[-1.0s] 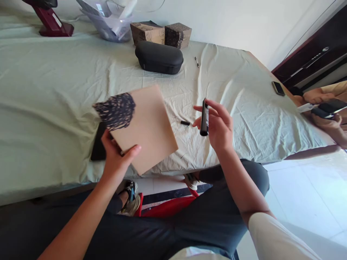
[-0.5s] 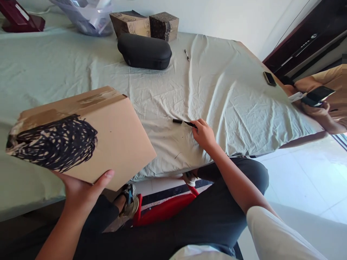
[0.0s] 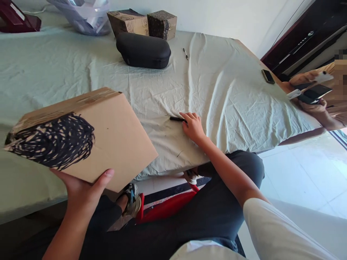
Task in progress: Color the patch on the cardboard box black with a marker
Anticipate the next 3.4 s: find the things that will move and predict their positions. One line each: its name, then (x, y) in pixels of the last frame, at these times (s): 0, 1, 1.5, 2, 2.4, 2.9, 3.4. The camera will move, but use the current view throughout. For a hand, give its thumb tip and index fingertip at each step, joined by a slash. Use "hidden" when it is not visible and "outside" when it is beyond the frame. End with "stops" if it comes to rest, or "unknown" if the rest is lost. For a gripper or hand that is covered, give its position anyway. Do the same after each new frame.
cardboard box with black scribbled patch: (87, 140) (152, 128) (157, 124) (154, 123) (156, 123) (159, 122) (167, 120)
black marker: (183, 120) (194, 123) stops
black smartphone: hidden (99, 141) (82, 127) (87, 119) (114, 143) (118, 139) (103, 128)
left hand: (117, 171)/(65, 148) (116, 140)/(93, 135) (105, 128)/(68, 124) (131, 130)/(78, 111) (145, 141)/(104, 134) (136, 138)/(103, 124) (123, 125)/(99, 119)
right hand: (184, 122)/(178, 114) (165, 161)/(173, 121) (165, 155)/(173, 120) (165, 156)/(173, 121) (164, 156)/(172, 121) (165, 154)/(171, 123) (177, 145)/(177, 123)

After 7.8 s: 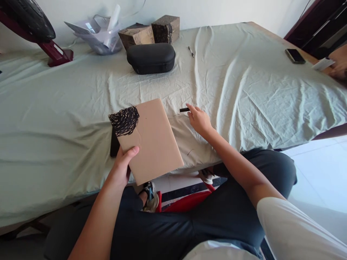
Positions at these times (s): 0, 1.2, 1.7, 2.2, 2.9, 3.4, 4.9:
cardboard box with black scribbled patch: hidden (166, 134) (166, 135) (164, 136) (126, 132) (124, 133) (168, 112)
black marker: (190, 109) (184, 155) (180, 162) (180, 151) (202, 110) (193, 109) (200, 115)
black smartphone: (114, 144) (114, 144) (114, 144) (114, 144) hidden hidden (123, 138)
right hand: (190, 115)/(187, 106) (164, 149)/(162, 151) (163, 152)/(159, 154) (161, 145)/(160, 143) (199, 114)/(200, 108) (197, 110)/(189, 109) (178, 135)/(177, 108)

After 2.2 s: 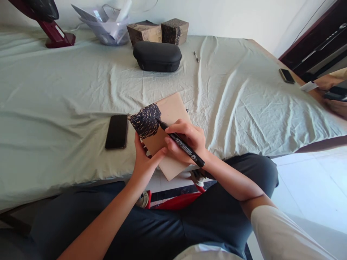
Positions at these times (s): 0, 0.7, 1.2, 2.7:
cardboard box with black scribbled patch: (164, 133) (127, 124) (125, 125) (170, 110)
black marker: (183, 146) (201, 112) (193, 111) (200, 117)
left hand: (168, 147)/(144, 129) (136, 147)/(105, 122) (133, 145)/(105, 124) (135, 127)/(127, 121)
right hand: (164, 139)/(164, 136) (199, 116)/(200, 110) (196, 113)/(189, 111) (179, 133)/(179, 108)

